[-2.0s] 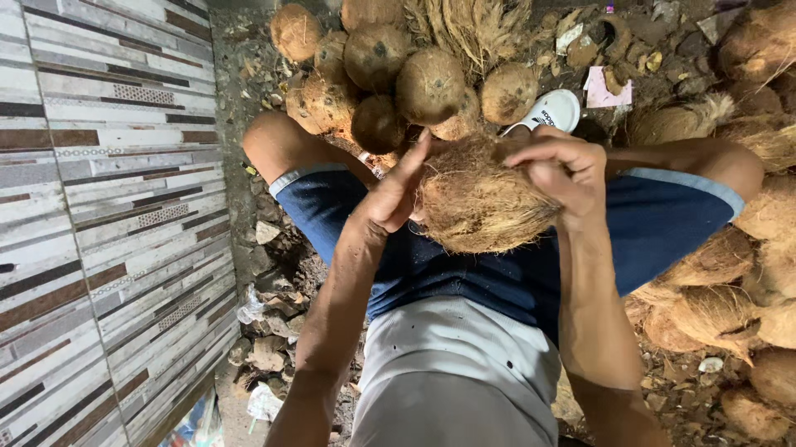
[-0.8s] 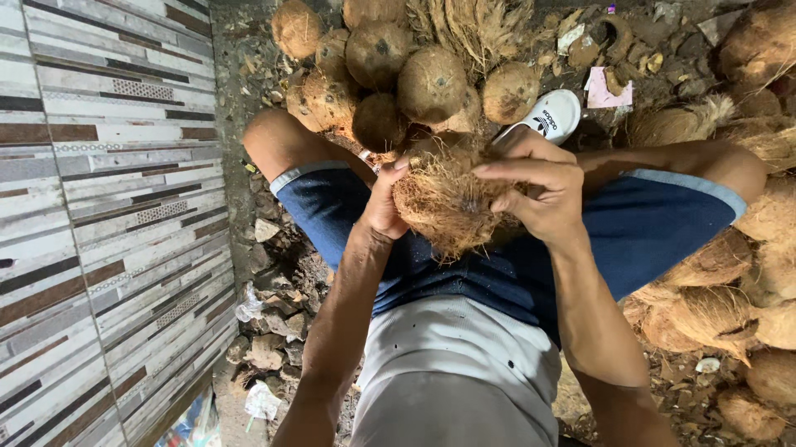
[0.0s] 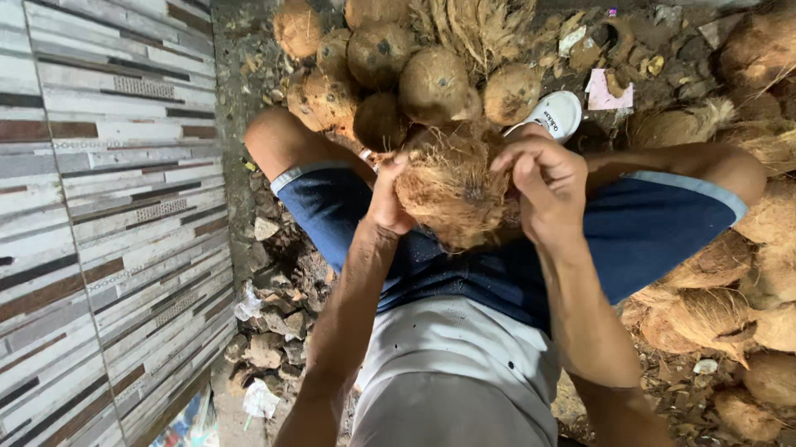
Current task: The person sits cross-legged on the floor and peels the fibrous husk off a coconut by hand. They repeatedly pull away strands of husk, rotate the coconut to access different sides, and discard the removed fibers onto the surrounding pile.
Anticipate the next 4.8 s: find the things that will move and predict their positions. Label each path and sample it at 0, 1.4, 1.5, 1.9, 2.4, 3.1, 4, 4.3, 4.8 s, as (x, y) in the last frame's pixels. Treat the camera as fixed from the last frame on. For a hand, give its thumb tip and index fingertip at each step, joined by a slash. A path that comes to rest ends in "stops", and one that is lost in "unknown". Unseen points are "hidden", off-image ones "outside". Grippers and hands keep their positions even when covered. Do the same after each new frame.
fibrous brown coconut: (455, 186) (463, 211) (466, 209) (469, 209) (466, 210) (465, 212) stops
left hand: (406, 151)/(423, 150) (496, 195)/(482, 179) (484, 177)/(479, 184) (482, 172)/(478, 186) (482, 180)/(477, 188) (494, 181)/(482, 186) (488, 180)/(482, 191) (487, 174)/(483, 193) (487, 182)/(480, 190)
right hand: (523, 160)/(498, 171) (490, 195)/(482, 207) (491, 187)/(481, 203) (474, 206)/(470, 185) (480, 189)/(482, 212) (481, 199)/(477, 209) (481, 201)/(480, 175) (483, 196)/(477, 206) (497, 188)/(486, 212)

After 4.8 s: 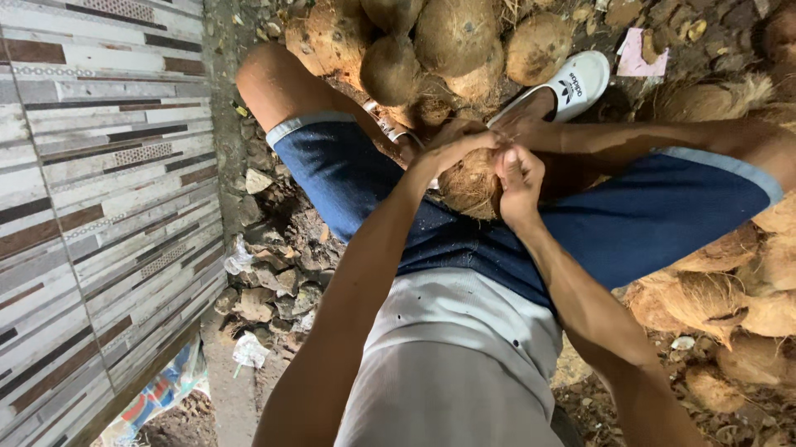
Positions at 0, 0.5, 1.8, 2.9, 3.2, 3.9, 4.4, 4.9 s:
left hand: (509, 146)/(497, 154) (510, 144)/(500, 153) (505, 132)/(486, 152) (518, 135)/(500, 146) (523, 146)/(499, 123) (502, 131)/(495, 148) (500, 134)/(486, 145) (509, 135)/(497, 142)
right hand: (516, 154)/(500, 180) (512, 162)/(500, 187) (502, 160)/(509, 138) (513, 154)/(502, 186) (501, 175)/(506, 199) (524, 161)/(520, 148) (505, 140)/(501, 157) (509, 141)/(495, 167)

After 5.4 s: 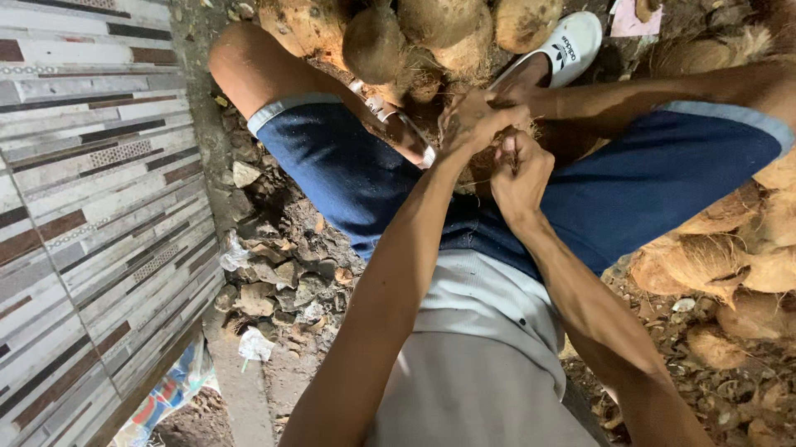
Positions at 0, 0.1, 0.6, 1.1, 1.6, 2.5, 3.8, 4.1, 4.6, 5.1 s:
small tuft of husk fibers: hidden hidden hidden hidden hidden (519, 33) outside hidden hidden hidden
left hand: (519, 105)/(492, 98) (529, 112)/(502, 99) (524, 107)/(506, 115) (506, 107)/(492, 108) (545, 126)/(512, 113) (487, 89)/(474, 128) (497, 118)/(496, 131) (479, 132)/(492, 117) (512, 102)/(497, 129) (496, 80)/(503, 91)
right hand: (511, 144)/(501, 165) (508, 143)/(498, 165) (502, 144)/(490, 141) (496, 138)/(490, 153) (515, 151)/(501, 171) (510, 52)/(509, 31) outside outside (526, 139)/(535, 108) (511, 140)/(513, 134)

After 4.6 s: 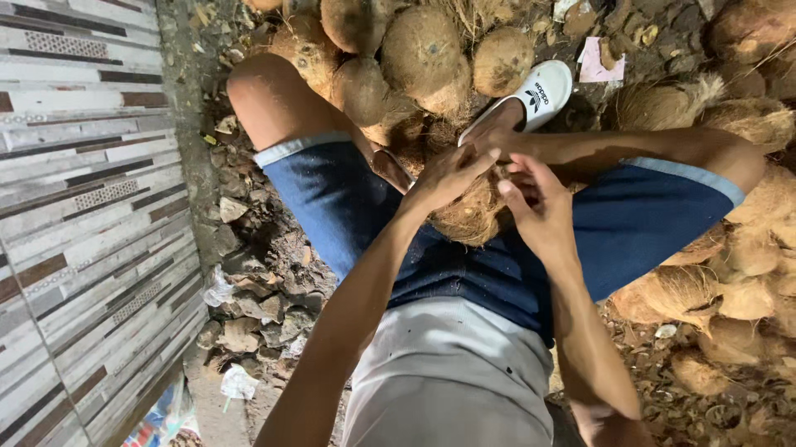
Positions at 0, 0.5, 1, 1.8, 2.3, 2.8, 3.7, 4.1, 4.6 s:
left hand: (490, 154)/(477, 176) (474, 136)/(481, 141) (486, 203)/(471, 154) (494, 204)/(475, 153) (504, 172)/(471, 150) (500, 166)/(478, 171) (523, 182)/(501, 177) (519, 181)/(499, 179) (499, 170)/(483, 179)
right hand: (504, 187)/(511, 159) (490, 186)/(493, 181) (501, 175)/(503, 163) (505, 185)/(504, 185) (498, 184)/(497, 177) (491, 192)/(504, 197) (490, 208)/(510, 240) (490, 212)/(512, 243) (483, 198)/(473, 197)

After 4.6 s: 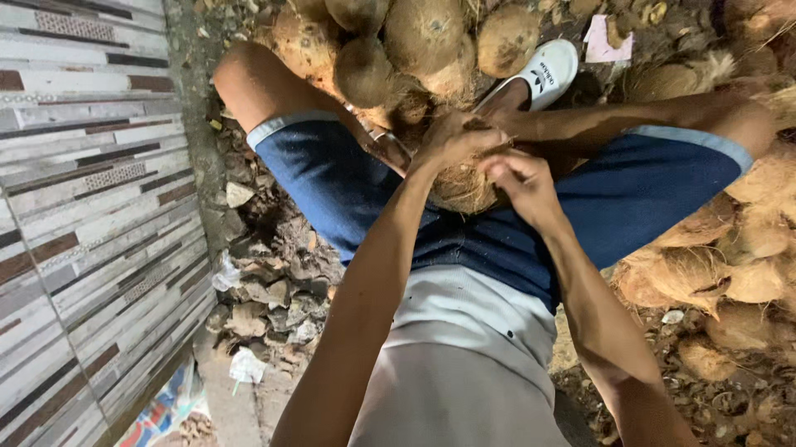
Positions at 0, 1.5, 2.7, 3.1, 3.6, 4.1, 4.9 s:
fibrous brown coconut: (468, 171) (464, 166) (480, 161) (468, 167) (461, 163) (478, 154) (484, 146)
left hand: (503, 142)/(487, 153) (512, 122)/(501, 131) (512, 147)/(493, 147) (503, 140)/(483, 143) (497, 143)/(466, 117) (496, 138)/(470, 120) (490, 120)/(451, 114)
right hand: (488, 171)/(477, 170) (497, 166)/(484, 155) (483, 190)/(482, 210) (502, 179)/(492, 154) (498, 147)/(484, 143) (481, 186)/(477, 207) (493, 181)/(490, 185)

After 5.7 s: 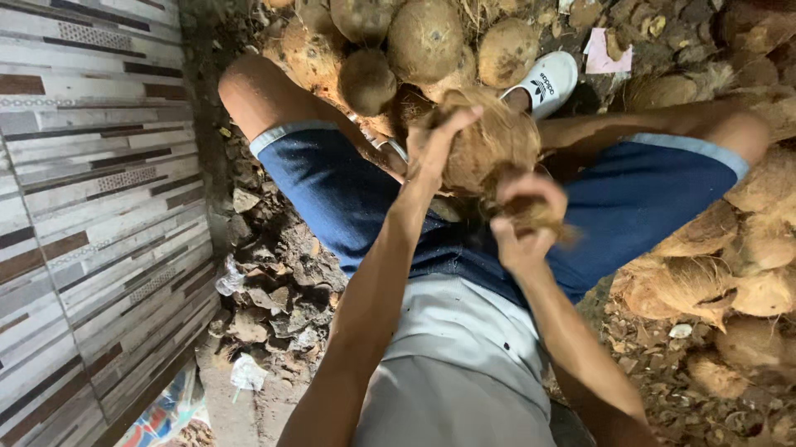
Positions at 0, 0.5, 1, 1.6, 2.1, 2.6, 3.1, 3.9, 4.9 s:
fibrous brown coconut: (485, 142) (479, 146) (502, 135) (402, 107) (462, 156) (462, 149) (455, 123) (478, 145) (451, 129)
long strip of husk fibers: (537, 219) (579, 188) (588, 239) (564, 100) (509, 61) outside outside hidden hidden
left hand: (488, 107)/(461, 108) (467, 117)/(449, 128) (499, 109)/(487, 104) (381, 81)/(382, 81) (468, 145)/(442, 125) (464, 115)/(439, 126) (453, 103)/(444, 100) (380, 72)/(425, 54) (405, 137)/(412, 76)
right hand: (485, 217)/(521, 188) (561, 180)/(534, 226) (559, 224)/(542, 261) (524, 118)/(531, 141) (484, 68)/(504, 66) outside outside (511, 202)/(533, 102) (506, 161)/(505, 134)

